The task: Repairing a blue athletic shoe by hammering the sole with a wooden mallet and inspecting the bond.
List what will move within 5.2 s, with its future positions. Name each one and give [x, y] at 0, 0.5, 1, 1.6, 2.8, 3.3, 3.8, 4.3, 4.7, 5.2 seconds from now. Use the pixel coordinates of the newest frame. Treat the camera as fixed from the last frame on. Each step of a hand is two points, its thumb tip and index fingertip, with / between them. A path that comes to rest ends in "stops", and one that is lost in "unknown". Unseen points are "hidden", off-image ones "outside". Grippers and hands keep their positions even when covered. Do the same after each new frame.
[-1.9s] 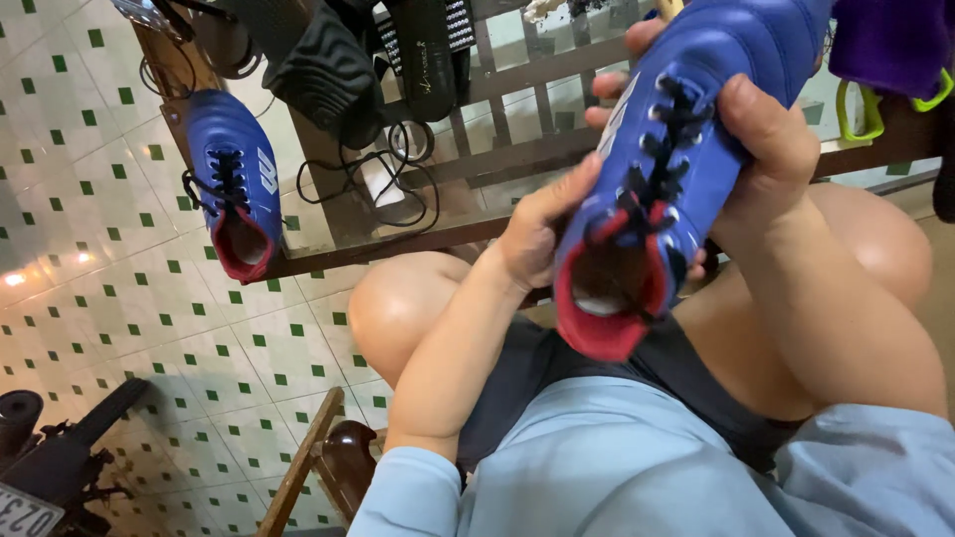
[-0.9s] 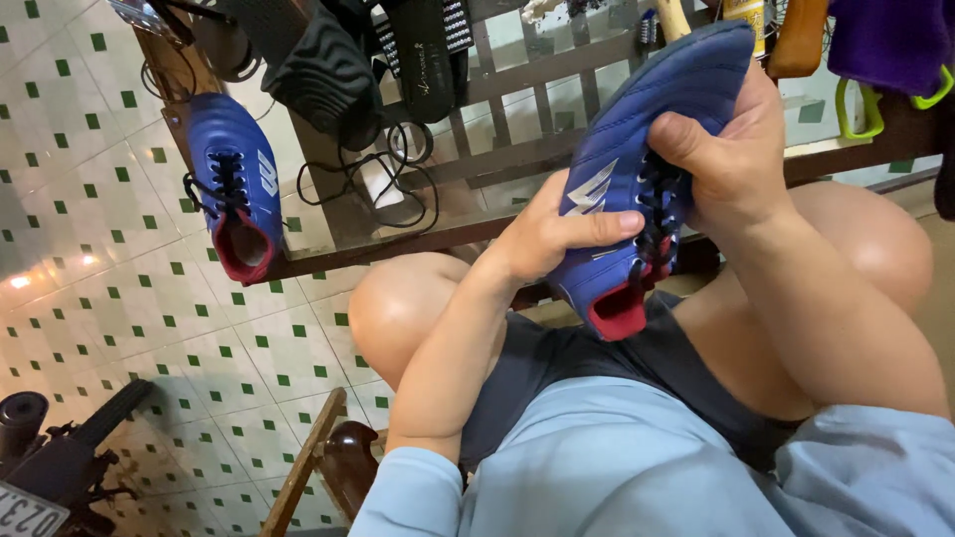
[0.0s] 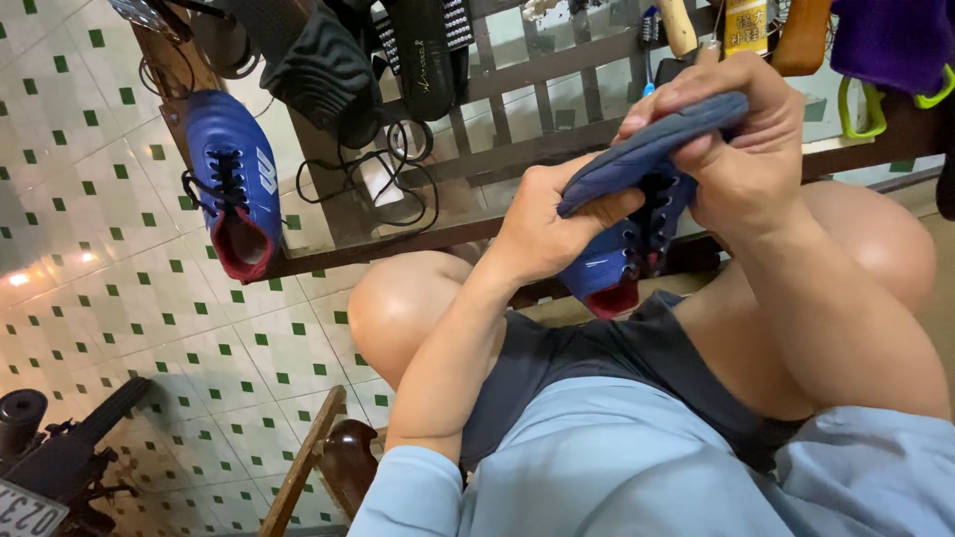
blue athletic shoe with black laces: [642, 186] [629, 181] [621, 185] [623, 179] [629, 166] [650, 160] [636, 171] [634, 165] [637, 161] [638, 157]
left hand: [637, 200]/[632, 181] [636, 211]/[619, 144] [618, 202]/[610, 146] [618, 195]/[613, 137] [590, 161]/[577, 150] [605, 171]/[595, 150] [601, 172]/[588, 166] [588, 161]/[582, 160] [590, 159]/[581, 161] [596, 165]/[582, 164]
right hand: [689, 149]/[674, 104] [677, 196]/[648, 146] [674, 193]/[642, 148] [670, 178]/[636, 149] [697, 124]/[691, 59] [736, 105]/[709, 67] [749, 101]/[722, 76] [674, 122]/[660, 97] [773, 107]/[761, 63] [797, 28]/[727, 62]

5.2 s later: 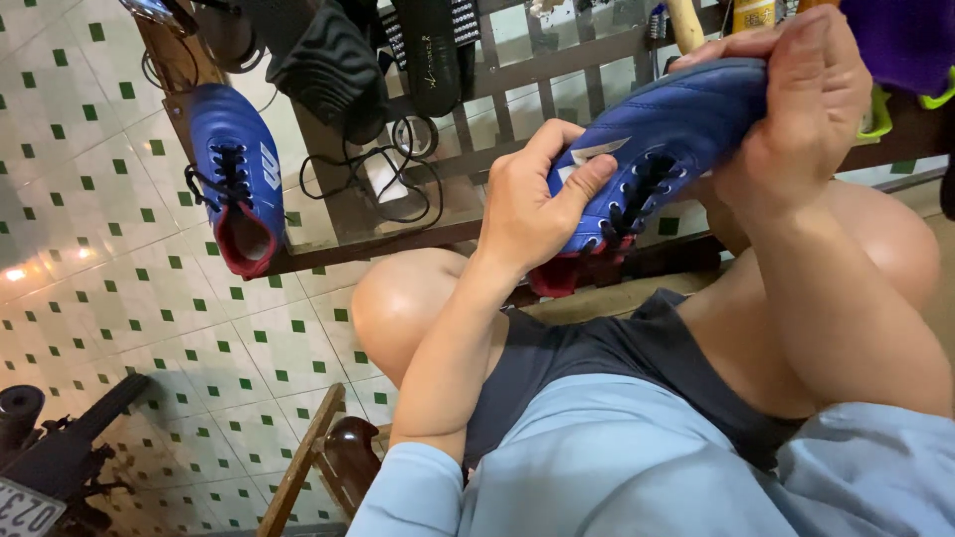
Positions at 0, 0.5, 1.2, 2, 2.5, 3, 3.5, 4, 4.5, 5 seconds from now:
blue athletic shoe with black laces: [649, 152] [644, 150] [681, 121] [681, 99] [718, 111] [708, 109] [720, 94] [702, 95] [701, 75] [696, 76]
left hand: [606, 160]/[591, 159] [593, 149]/[586, 156] [634, 229]/[616, 146] [590, 206]/[592, 107] [600, 212]/[634, 162] [602, 203]/[621, 144] [590, 193]/[613, 174] [587, 170]/[600, 169] [638, 219]/[568, 100] [624, 183]/[570, 102]
right hand: [814, 22]/[740, 57] [766, 57]/outside [810, 11]/outside [808, 13]/outside [823, 145]/[665, 52] [771, 156]/[643, 71] [690, 132]/[675, 60] [666, 151]/[660, 73] [717, 94]/[695, 36] [642, 141]/[646, 77]

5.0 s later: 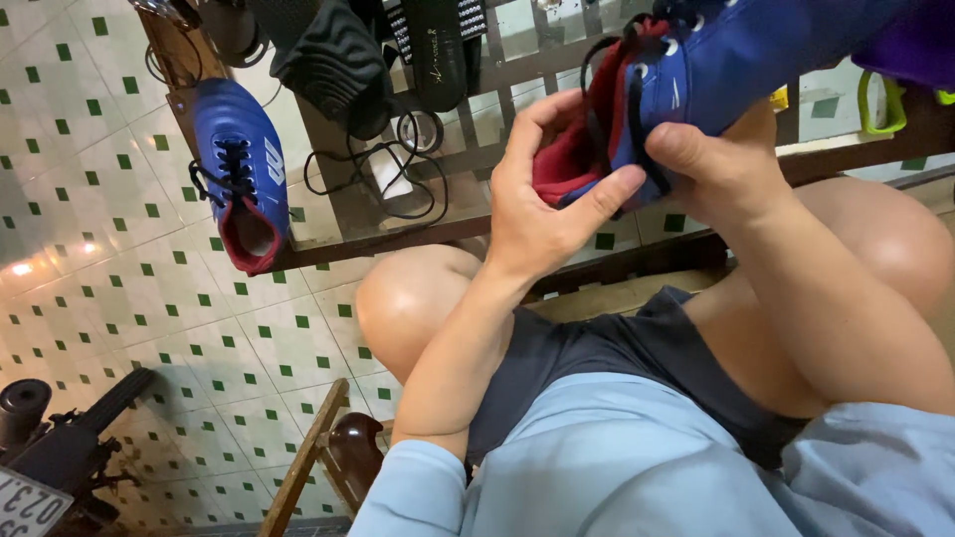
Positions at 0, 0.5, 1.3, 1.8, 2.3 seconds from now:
blue athletic shoe with black laces: [709, 67] [699, 78] [664, 101] [662, 100] [649, 112]
left hand: [634, 178]/[579, 95] [602, 160]/[567, 122] [567, 153]/[563, 172] [461, 149]/[452, 119] [601, 211]/[573, 135]
right hand: [652, 135]/[656, 70] [631, 170]/[631, 94] [629, 165]/[644, 64] [676, 84]/[623, 94] [684, 67]/[596, 87]

